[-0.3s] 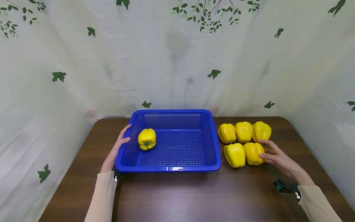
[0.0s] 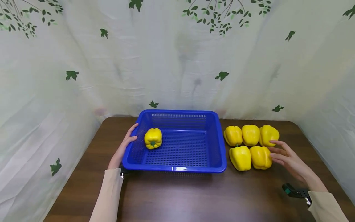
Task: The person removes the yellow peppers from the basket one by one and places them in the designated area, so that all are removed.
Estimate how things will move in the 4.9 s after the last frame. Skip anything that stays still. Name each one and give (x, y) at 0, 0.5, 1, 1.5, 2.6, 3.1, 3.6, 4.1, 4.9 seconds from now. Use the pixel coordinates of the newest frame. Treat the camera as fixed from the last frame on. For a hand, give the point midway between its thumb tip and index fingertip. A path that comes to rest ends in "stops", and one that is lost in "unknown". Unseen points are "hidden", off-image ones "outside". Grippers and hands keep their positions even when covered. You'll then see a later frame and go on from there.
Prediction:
right hand: (265, 148) (268, 142) (258, 138) (244, 135) (213, 128) (202, 127) (192, 127) (180, 129) (164, 132)

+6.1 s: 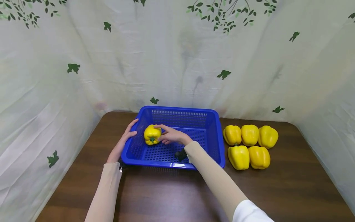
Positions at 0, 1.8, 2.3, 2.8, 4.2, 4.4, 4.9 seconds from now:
yellow bell pepper: (153, 134) (154, 133) (155, 135) (157, 139) (157, 140) (159, 139) (165, 135)
right hand: (151, 133) (153, 130) (156, 131) (157, 132) (152, 134) (155, 133) (162, 129)

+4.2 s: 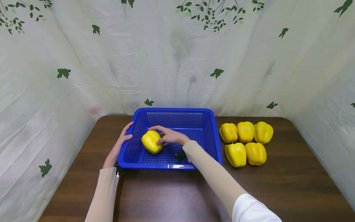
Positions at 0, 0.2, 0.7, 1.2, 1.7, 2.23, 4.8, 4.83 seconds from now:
yellow bell pepper: (152, 142) (154, 141) (161, 136) (168, 130) (178, 126) (189, 124) (238, 126) (239, 126)
right hand: (147, 137) (150, 135) (157, 130) (164, 125) (175, 121) (186, 118) (238, 120) (238, 120)

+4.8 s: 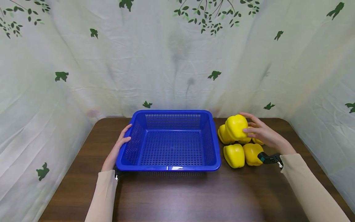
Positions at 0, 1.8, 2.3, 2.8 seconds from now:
yellow bell pepper: (237, 127) (274, 145) (274, 153) (272, 154)
right hand: (236, 121) (275, 138) (273, 146) (272, 147)

